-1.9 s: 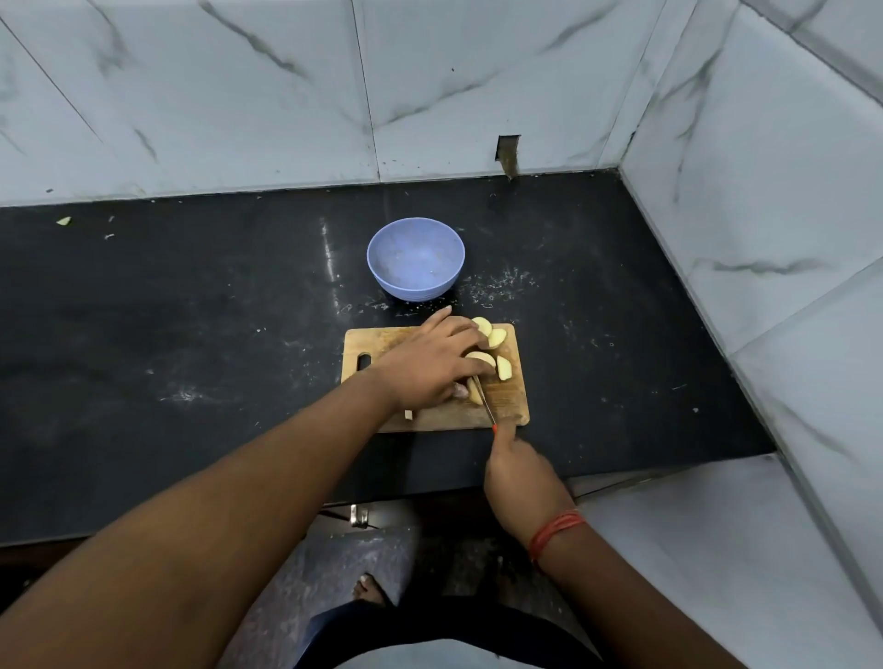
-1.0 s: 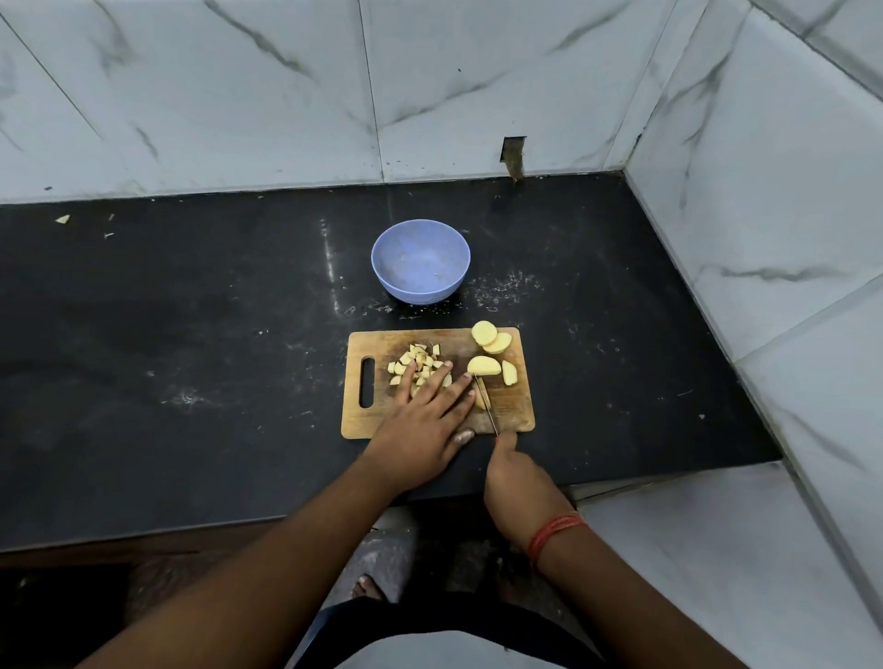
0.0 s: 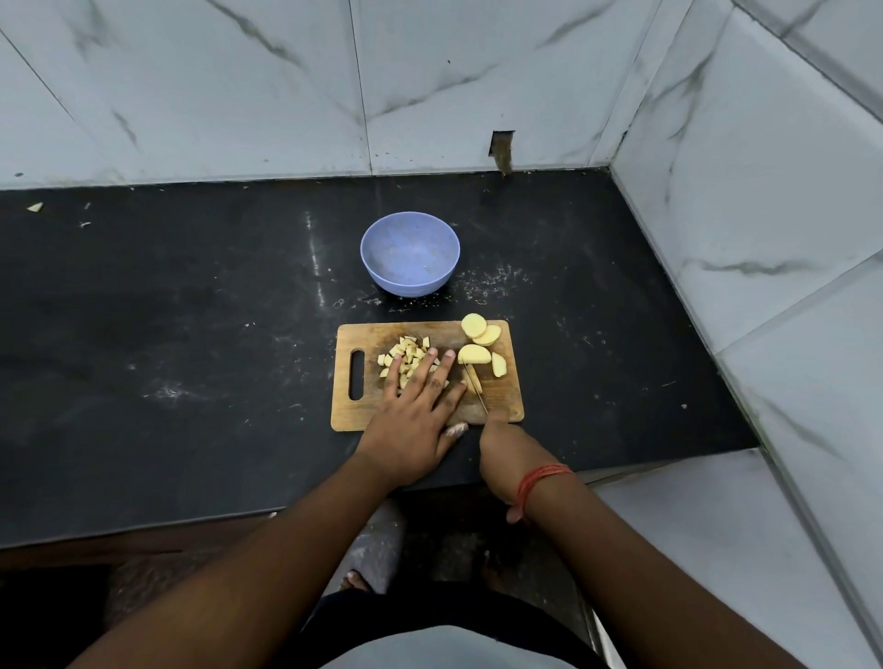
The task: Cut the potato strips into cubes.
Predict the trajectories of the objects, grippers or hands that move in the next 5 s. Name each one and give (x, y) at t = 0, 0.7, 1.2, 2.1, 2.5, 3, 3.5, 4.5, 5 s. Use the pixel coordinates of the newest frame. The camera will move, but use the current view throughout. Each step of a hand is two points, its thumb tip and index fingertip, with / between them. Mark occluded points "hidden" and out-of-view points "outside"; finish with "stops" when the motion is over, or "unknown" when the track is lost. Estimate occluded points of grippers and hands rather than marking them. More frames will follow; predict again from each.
knife with orange handle: (481, 400) (486, 405) (481, 393) (493, 415) (518, 411) (527, 391) (513, 403) (513, 416) (506, 405)
long potato strip: (472, 381) (470, 372) (471, 371) (477, 382) (486, 378) stops
left hand: (463, 421)/(457, 378) (463, 420)/(453, 373) (467, 424)/(458, 371) (466, 422)/(457, 371) (471, 416)/(463, 369) (492, 418)/(480, 378) (488, 421)/(477, 372) (485, 419)/(478, 370) (479, 414)/(472, 369)
right hand: (483, 481)/(495, 424) (504, 463)/(508, 418) (497, 440)/(500, 415) (519, 470)/(513, 429) (519, 440)/(524, 450) (523, 407)/(529, 414) (521, 434)/(523, 432) (538, 477)/(533, 450) (522, 450)/(519, 432)

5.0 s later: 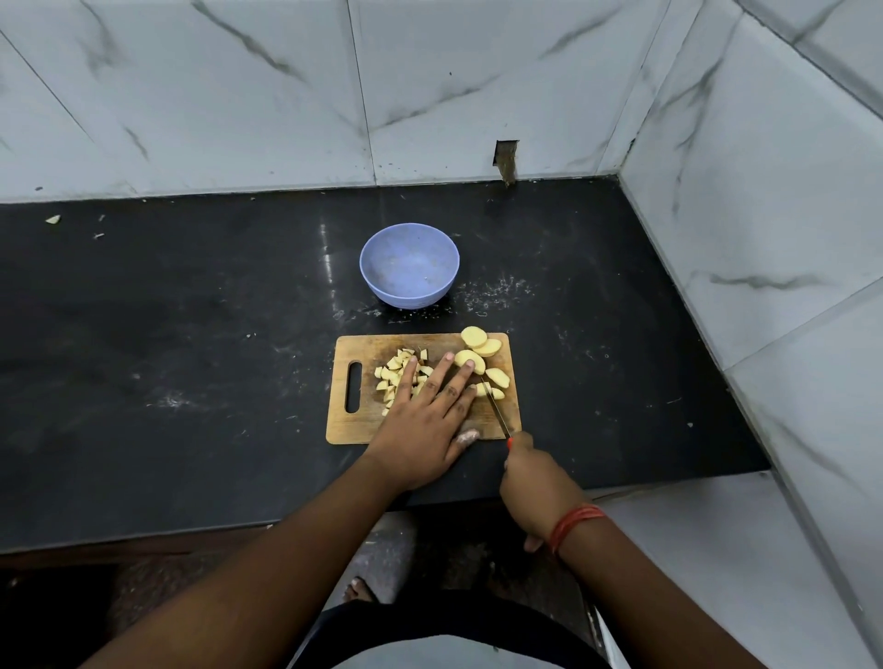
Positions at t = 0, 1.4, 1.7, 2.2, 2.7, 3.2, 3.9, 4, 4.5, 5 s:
knife with orange handle: (502, 421) (547, 402) (539, 393) (497, 344) (495, 341) (507, 349) (505, 357) (508, 363) (506, 368) (533, 370)
left hand: (475, 429)/(469, 383) (496, 420)/(494, 387) (498, 417)/(480, 397) (479, 419)/(474, 376) (490, 420)/(485, 381) (498, 416)/(489, 379) (493, 409)/(482, 374) stops
right hand: (517, 468)/(515, 449) (545, 438)/(541, 446) (536, 423)/(540, 434) (497, 380)/(505, 369) (504, 374)/(509, 379) (517, 382)/(511, 379) (511, 388)/(511, 389) (510, 394)/(508, 394) (507, 401)/(505, 404) (526, 390)/(525, 404)

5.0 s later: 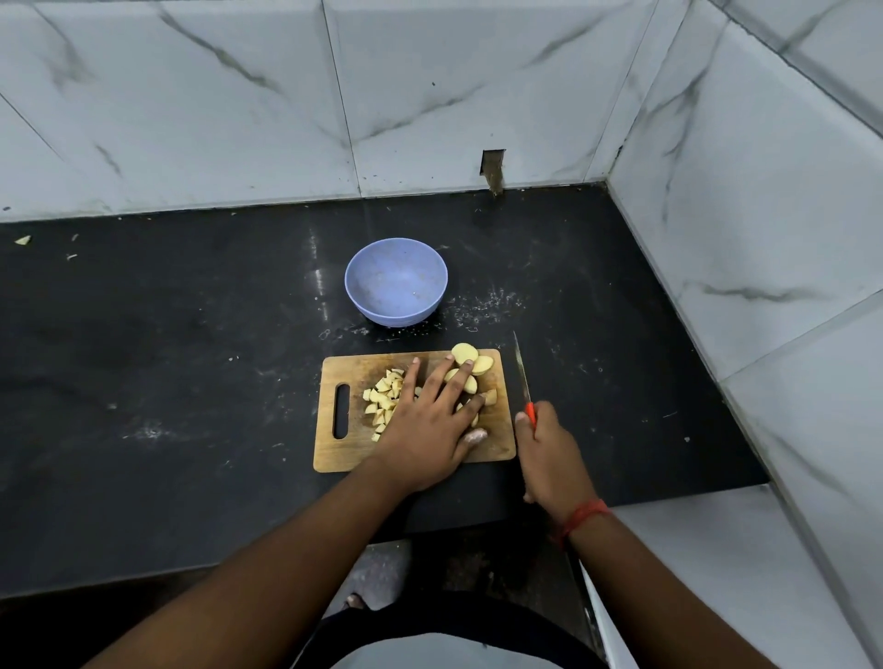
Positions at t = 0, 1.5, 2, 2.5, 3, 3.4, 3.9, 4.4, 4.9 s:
knife with orange handle: (526, 390) (507, 449) (513, 435) (505, 452) (505, 429) (502, 430) stops
right hand: (519, 411)/(519, 425) (521, 501)/(521, 492) (523, 468)/(524, 472) (518, 488)/(517, 489) (521, 461)/(520, 460) (519, 460)/(518, 454) (526, 468)/(519, 449) (527, 473)/(523, 446) (513, 479)/(516, 449)

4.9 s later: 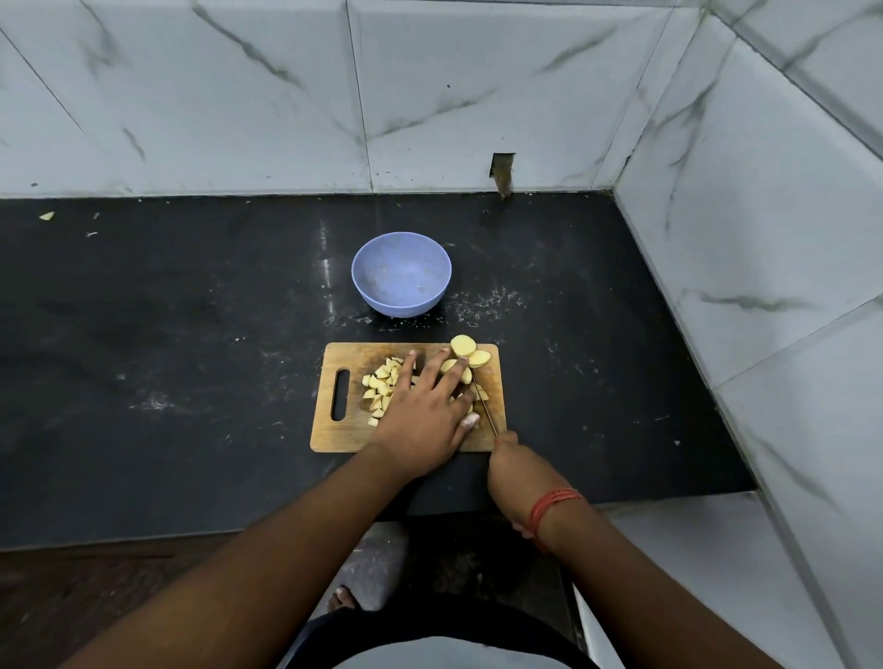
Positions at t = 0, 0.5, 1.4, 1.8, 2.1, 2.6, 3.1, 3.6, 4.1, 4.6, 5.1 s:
knife with orange handle: (491, 422) (498, 441) (482, 368) (475, 375) (460, 378) (474, 364) (458, 366) (445, 371) (472, 388) (514, 387) (486, 383)
left hand: (472, 414)/(465, 391) (473, 409)/(465, 384) (436, 420)/(436, 403) (438, 421)/(437, 410) (421, 396)/(414, 388) (441, 452)/(444, 429) (427, 439)/(432, 405) (427, 450)/(440, 414) (436, 456)/(455, 415) (477, 445)/(480, 393) (472, 443)/(473, 394)
right hand: (504, 470)/(509, 442) (496, 475)/(495, 488) (481, 400)/(466, 391) (478, 404)/(464, 394) (460, 406)/(446, 395) (478, 393)/(466, 384) (463, 394)/(450, 390) (462, 377)/(458, 381) (492, 409)/(477, 402) (512, 410)/(501, 413) (486, 410)/(487, 402)

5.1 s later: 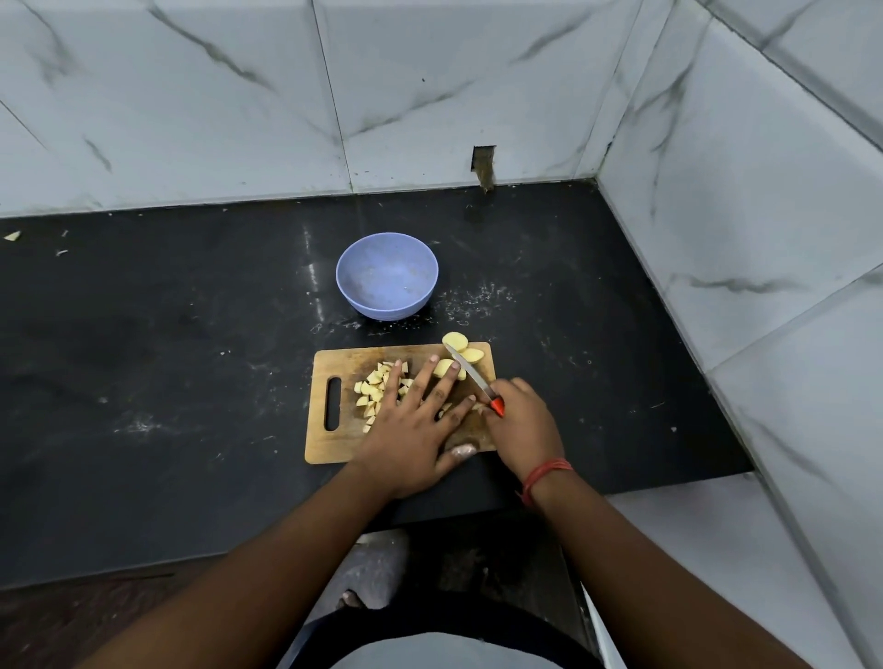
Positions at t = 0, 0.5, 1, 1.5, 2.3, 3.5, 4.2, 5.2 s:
knife with orange handle: (480, 382) (497, 420) (484, 415) (496, 434) (481, 430) (524, 364) (517, 364) (498, 363)
round potato slice: (455, 341) (455, 341) (455, 341) (455, 341) (455, 341) (455, 341) (452, 347) (467, 390)
left hand: (470, 444)/(468, 394) (475, 449)/(464, 398) (472, 446)/(465, 397) (478, 440)/(468, 395) (473, 438)/(466, 394) (477, 356)/(476, 337) (461, 342)/(442, 344) (481, 449)/(474, 408)
right hand: (482, 409)/(483, 401) (497, 443)/(497, 447) (492, 429)/(480, 506) (497, 489)/(502, 477) (482, 473)/(498, 475) (511, 379)/(506, 392) (506, 384)/(502, 394) (491, 381)/(483, 388)

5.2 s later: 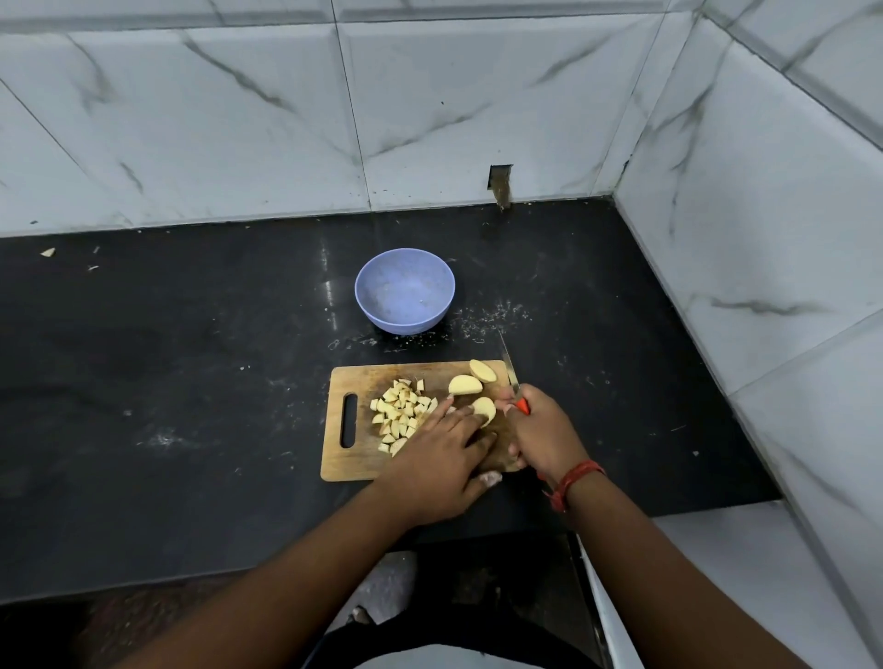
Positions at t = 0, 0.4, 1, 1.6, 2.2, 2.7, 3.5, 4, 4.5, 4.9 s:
knife with orange handle: (515, 383) (522, 398) (514, 429) (505, 426) (519, 468) (502, 435) (514, 456) (498, 436) (494, 426) (500, 457)
left hand: (497, 471)/(489, 428) (486, 472)/(478, 426) (488, 471)/(484, 413) (489, 468)/(488, 416) (486, 461)/(488, 414) (479, 462)/(483, 414) (478, 459)/(481, 412) (475, 457)/(479, 413) stops
right hand: (507, 402)/(499, 408) (514, 416)/(505, 416) (522, 457)/(511, 448) (507, 469)/(513, 455) (530, 512)/(531, 511) (517, 498)/(515, 470) (521, 524)/(526, 507) (511, 500)/(514, 464) (499, 462)/(514, 457) (501, 517)/(509, 509)

